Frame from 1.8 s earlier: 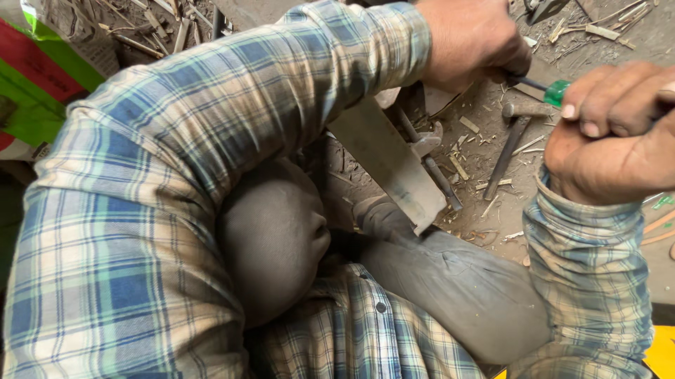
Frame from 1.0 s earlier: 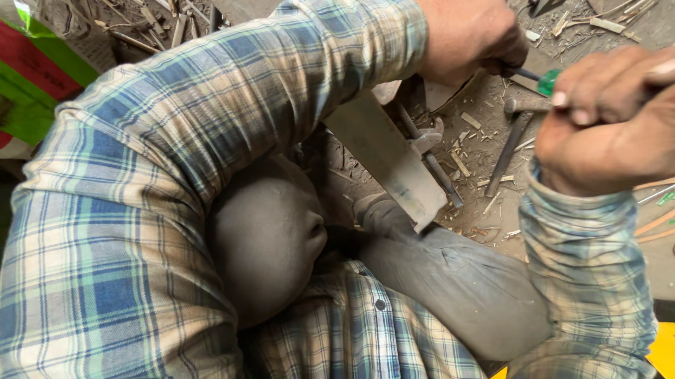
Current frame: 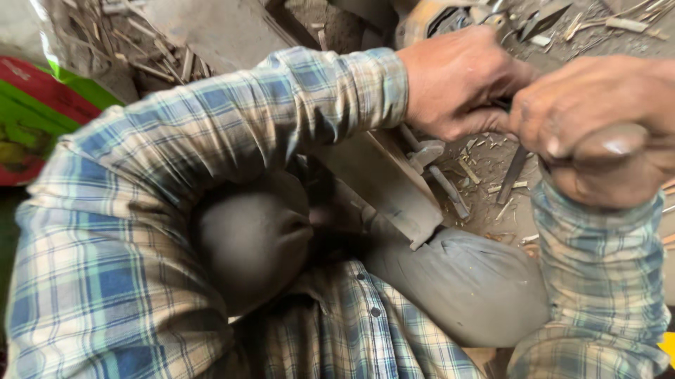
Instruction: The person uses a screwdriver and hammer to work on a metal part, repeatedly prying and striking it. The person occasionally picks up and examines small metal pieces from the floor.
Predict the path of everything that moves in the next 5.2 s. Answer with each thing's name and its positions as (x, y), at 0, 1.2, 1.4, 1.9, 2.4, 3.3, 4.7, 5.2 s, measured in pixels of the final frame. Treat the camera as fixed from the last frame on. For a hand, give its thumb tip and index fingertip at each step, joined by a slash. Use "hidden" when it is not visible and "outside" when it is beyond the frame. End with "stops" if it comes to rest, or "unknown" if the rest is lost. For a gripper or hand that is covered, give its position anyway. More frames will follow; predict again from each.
green-handled screwdriver: (510, 105) (558, 85) (555, 83) (543, 110) (536, 109) (566, 100) (538, 116) (536, 88)
left hand: (501, 126)/(505, 97) (544, 89)/(556, 62) (544, 86)/(557, 62) (529, 114)/(544, 81) (522, 111)/(546, 88) (531, 110)/(555, 77) (532, 131)/(524, 89) (515, 101)/(520, 63)
right hand: (564, 139)/(567, 146) outside/(660, 47) outside/(672, 32) outside/(660, 89) outside/(669, 87) outside (631, 112)/(607, 113) (639, 75)/(623, 52)

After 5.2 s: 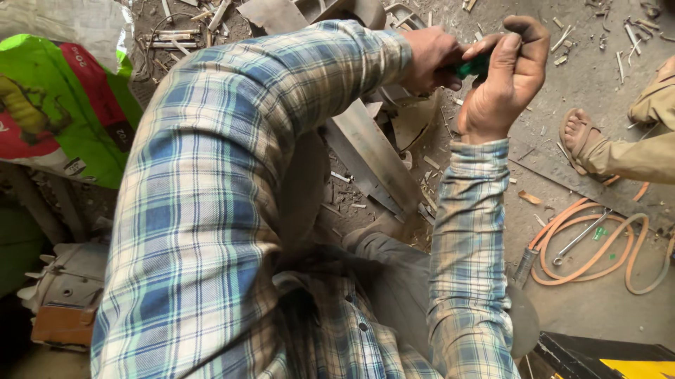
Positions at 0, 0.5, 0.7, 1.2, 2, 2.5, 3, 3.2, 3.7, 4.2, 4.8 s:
green-handled screwdriver: (467, 68) (459, 83) (459, 87) (449, 90) (475, 76) (464, 67) (461, 67) (459, 68) (463, 72) (467, 75) (465, 83)
left hand: (455, 88)/(454, 71) (452, 95)/(463, 77) (456, 96)/(463, 82) (437, 102)/(436, 86) (444, 88)/(448, 75) (466, 86)/(471, 76) (464, 90)/(468, 79) (464, 91)/(468, 80) (461, 92)/(463, 79) (454, 87)/(456, 77) (457, 91)/(463, 78)
right hand: (514, 35)/(505, 29) (516, 39)/(502, 41) (510, 48)/(498, 52) (480, 55)/(479, 43) (464, 67)/(479, 68) (479, 66)/(496, 39) (477, 67)/(491, 38) (475, 67)/(487, 37) (519, 37)/(502, 53) (552, 49)/(512, 69) (536, 61)/(503, 75)

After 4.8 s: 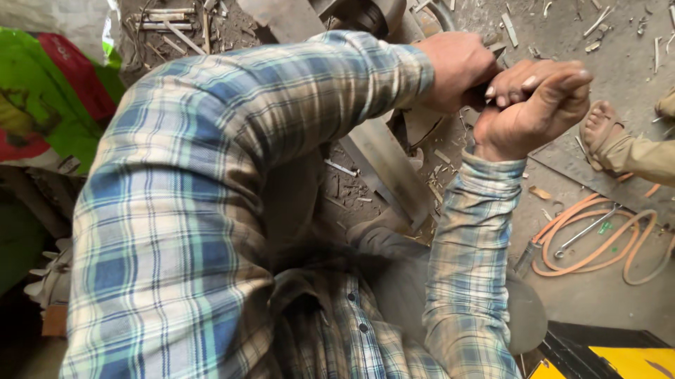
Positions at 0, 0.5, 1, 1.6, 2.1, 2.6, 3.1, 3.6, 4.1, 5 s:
green-handled screwdriver: (488, 95) (493, 92) (478, 96) (488, 94) (509, 85) (487, 74) (502, 52) (501, 55) (480, 73) (466, 99)
left hand: (477, 100)/(485, 85) (477, 100)/(478, 86) (466, 114)/(481, 99) (479, 108)/(491, 88) (465, 87)/(470, 72) (463, 77)/(464, 71) (477, 58)/(486, 55) (481, 62)/(492, 58) (463, 83)/(492, 61) (465, 108)/(467, 90)
right hand: (579, 81)/(534, 89) (598, 63)/(551, 75) (580, 82)/(541, 90) (589, 72)/(549, 84) (487, 70)/(512, 59) (474, 61)/(495, 54) (514, 35)/(540, 21) (520, 35)/(548, 24) (492, 64)/(504, 60) (542, 84)/(504, 111)

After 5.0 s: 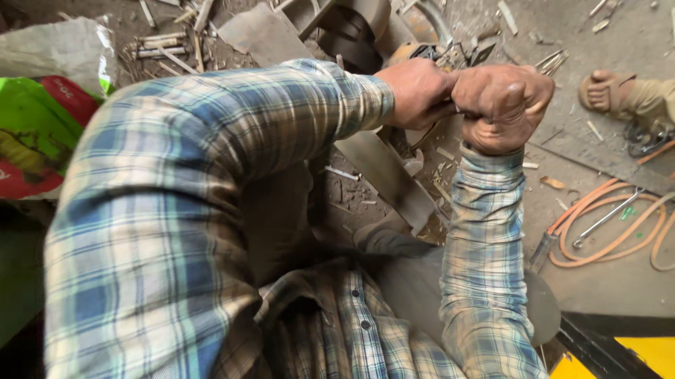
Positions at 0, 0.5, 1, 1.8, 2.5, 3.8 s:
green-handled screwdriver: (460, 101) (470, 100) (466, 91) (460, 99) (467, 156) (488, 138)
left hand: (462, 109)/(463, 89) (452, 99)/(470, 92) (440, 87)/(446, 90) (440, 99)/(443, 95) (451, 49)/(457, 29) (451, 145)/(460, 133)
right hand: (532, 83)/(499, 111) (530, 93)/(508, 103) (540, 80)/(503, 89) (539, 88)/(498, 112) (548, 126)/(526, 141) (482, 146)/(513, 125)

